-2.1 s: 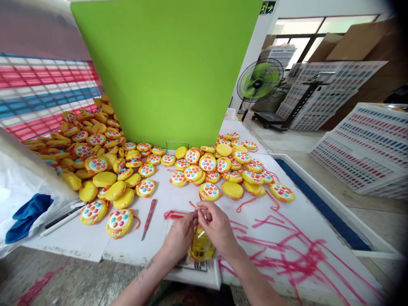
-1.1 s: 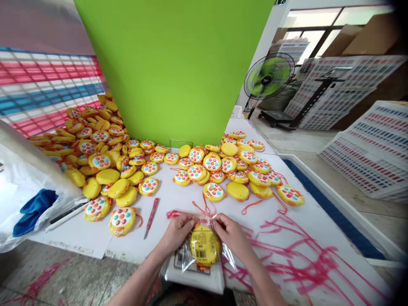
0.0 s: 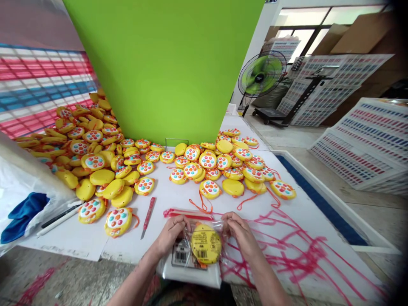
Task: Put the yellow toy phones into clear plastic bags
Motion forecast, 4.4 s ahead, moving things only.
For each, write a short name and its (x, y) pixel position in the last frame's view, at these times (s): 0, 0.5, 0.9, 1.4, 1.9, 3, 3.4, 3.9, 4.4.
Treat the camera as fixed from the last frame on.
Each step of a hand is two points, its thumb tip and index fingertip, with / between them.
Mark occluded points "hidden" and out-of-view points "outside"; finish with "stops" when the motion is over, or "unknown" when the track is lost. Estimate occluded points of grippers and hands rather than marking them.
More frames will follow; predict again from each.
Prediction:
yellow toy phone in clear bag: (206, 243) (205, 241) (356, 181) hidden hidden hidden hidden hidden hidden
yellow toy phone: (210, 189) (210, 189) (210, 189) (207, 189) (219, 211) (203, 223) (203, 207) (193, 226) (195, 224)
clear plastic bag: hidden hidden (193, 250) (193, 250) (193, 250) (194, 249) (195, 250) (195, 251) (200, 242)
left hand: (187, 222)/(189, 232) (188, 216)/(186, 230) (192, 218)/(194, 231) (190, 226)/(190, 234) (193, 227)/(194, 223) (194, 227)/(193, 215) (192, 223)/(192, 228) (190, 223)/(191, 221) (191, 221)/(192, 220)
right hand: (227, 219)/(222, 221) (223, 218)/(226, 230) (305, 206)/(302, 197) (209, 199)/(204, 188) (214, 216)/(211, 204) (209, 227)/(200, 214) (207, 210)/(207, 194) (189, 211)/(181, 206) (205, 205)/(201, 201)

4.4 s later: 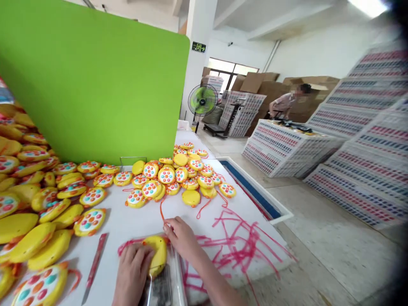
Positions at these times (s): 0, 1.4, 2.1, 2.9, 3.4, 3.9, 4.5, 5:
yellow toy phone: (155, 255) (152, 277) (160, 267) (163, 269) (163, 270) (166, 267) (167, 269) (208, 204)
clear plastic bag: (159, 276) (150, 284) (157, 266) (160, 271) (161, 272) (162, 272) (162, 272) (209, 202)
left hand: (150, 253)/(152, 251) (136, 248)/(133, 235) (146, 243)/(149, 234) (147, 245)/(151, 239) (150, 247)/(154, 244) (148, 249)/(155, 244) (142, 251)/(140, 264) (147, 247)/(150, 257)
right hand: (165, 228)/(161, 224) (168, 229)/(164, 216) (170, 233)/(167, 217) (213, 211)/(219, 208) (194, 219)/(192, 217) (181, 236)/(181, 233) (184, 228)/(181, 229) (223, 200)/(224, 192)

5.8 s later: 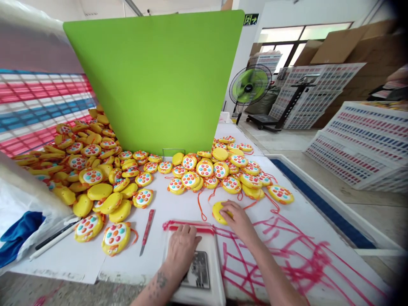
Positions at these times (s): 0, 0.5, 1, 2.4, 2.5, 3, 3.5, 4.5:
yellow toy phone: (221, 212) (221, 219) (211, 215) (195, 251) (195, 267) (194, 262) (201, 269) (206, 262)
clear plastic bag: (194, 263) (194, 264) (195, 264) (194, 265) (194, 266) (193, 259) (198, 265) (203, 259)
left hand: (196, 238)/(196, 238) (196, 235)/(195, 237) (196, 237)/(198, 237) (193, 237)/(192, 241) (193, 236)/(192, 241) (182, 227)/(180, 222) (193, 233)/(198, 234) (194, 230)/(195, 229)
right hand: (222, 211)/(220, 209) (222, 216)/(225, 202) (213, 215)/(213, 199) (206, 222)/(202, 208) (206, 221)/(203, 206) (209, 223)/(206, 208) (196, 229)/(186, 214) (247, 215)/(247, 209)

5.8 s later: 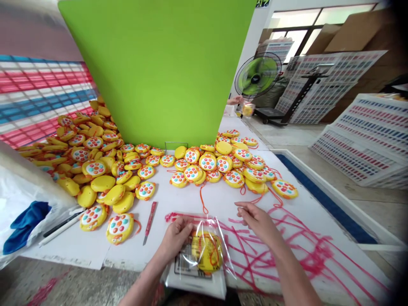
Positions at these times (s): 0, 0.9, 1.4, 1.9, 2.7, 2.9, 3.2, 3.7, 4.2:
yellow toy phone: (207, 252) (205, 247) (207, 248) (222, 228) hidden hidden hidden hidden hidden
clear plastic bag: (204, 250) (201, 246) (202, 248) (221, 227) hidden hidden hidden hidden hidden
yellow toy phone: (256, 186) (256, 186) (256, 186) (256, 186) (256, 186) (256, 186) (243, 193) (225, 209) (222, 213)
yellow toy phone: (284, 189) (284, 189) (284, 189) (284, 189) (271, 189) (268, 189) (264, 189) (244, 198) (245, 203)
yellow toy phone: (255, 176) (255, 176) (255, 176) (255, 176) (255, 176) (246, 178) (232, 180) (214, 194) (203, 201)
yellow toy phone: (234, 178) (234, 178) (234, 178) (234, 178) (234, 178) (234, 178) (222, 191) (202, 203) (198, 207)
left hand: (194, 225)/(196, 226) (190, 222)/(195, 220) (186, 226)/(186, 232) (189, 220)/(191, 230) (190, 221)/(190, 233) (191, 221)/(190, 232) (194, 224)/(193, 235) (193, 226)/(193, 225) (195, 229)/(192, 229)
right hand: (237, 210)/(233, 207) (221, 222)/(214, 220) (227, 217)/(219, 218) (242, 211)/(241, 216) unknown

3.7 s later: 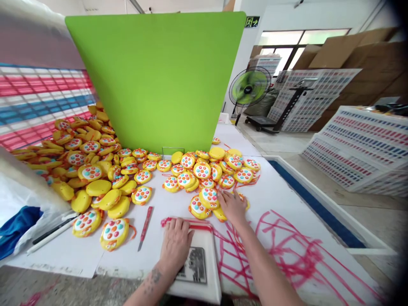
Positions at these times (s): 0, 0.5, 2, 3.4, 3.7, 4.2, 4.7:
yellow toy phone: (221, 212) (218, 216) (191, 230) (193, 253) (193, 253) (198, 254) (198, 256)
yellow toy phone: (210, 197) (198, 205) stops
left hand: (190, 230)/(189, 230) (191, 233)/(189, 234) (190, 232)/(191, 234) (175, 223)/(176, 221) (173, 221)/(176, 222) (179, 222)/(179, 228) (182, 223)/(181, 227)
right hand: (220, 194)/(219, 193) (209, 226)/(212, 204) (208, 220)/(214, 235) (227, 222)/(225, 209) (253, 211)/(247, 204) (200, 221)/(196, 215) (188, 229)/(189, 238)

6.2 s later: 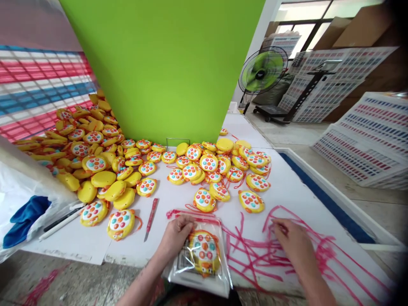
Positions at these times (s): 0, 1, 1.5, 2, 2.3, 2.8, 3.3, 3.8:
yellow toy phone: (205, 252) (209, 247) (210, 247) (207, 243) (206, 242) (207, 238) (288, 180) hidden
clear plastic bag: (201, 253) (202, 250) (203, 249) (204, 244) (203, 242) (205, 238) (294, 184) hidden
left hand: (193, 225)/(196, 225) (193, 224)/(196, 220) (190, 226)/(191, 229) (189, 222)/(191, 216) (187, 219)/(188, 210) (189, 218)/(188, 226) (195, 228)/(194, 224) (200, 230)/(199, 228)
right hand: (273, 224)/(272, 221) (223, 224)/(217, 223) (228, 228)/(220, 228) (227, 215)/(222, 223) (219, 218)/(222, 230) (223, 216)/(220, 225) (310, 201)/(300, 194) (242, 207)/(240, 192)

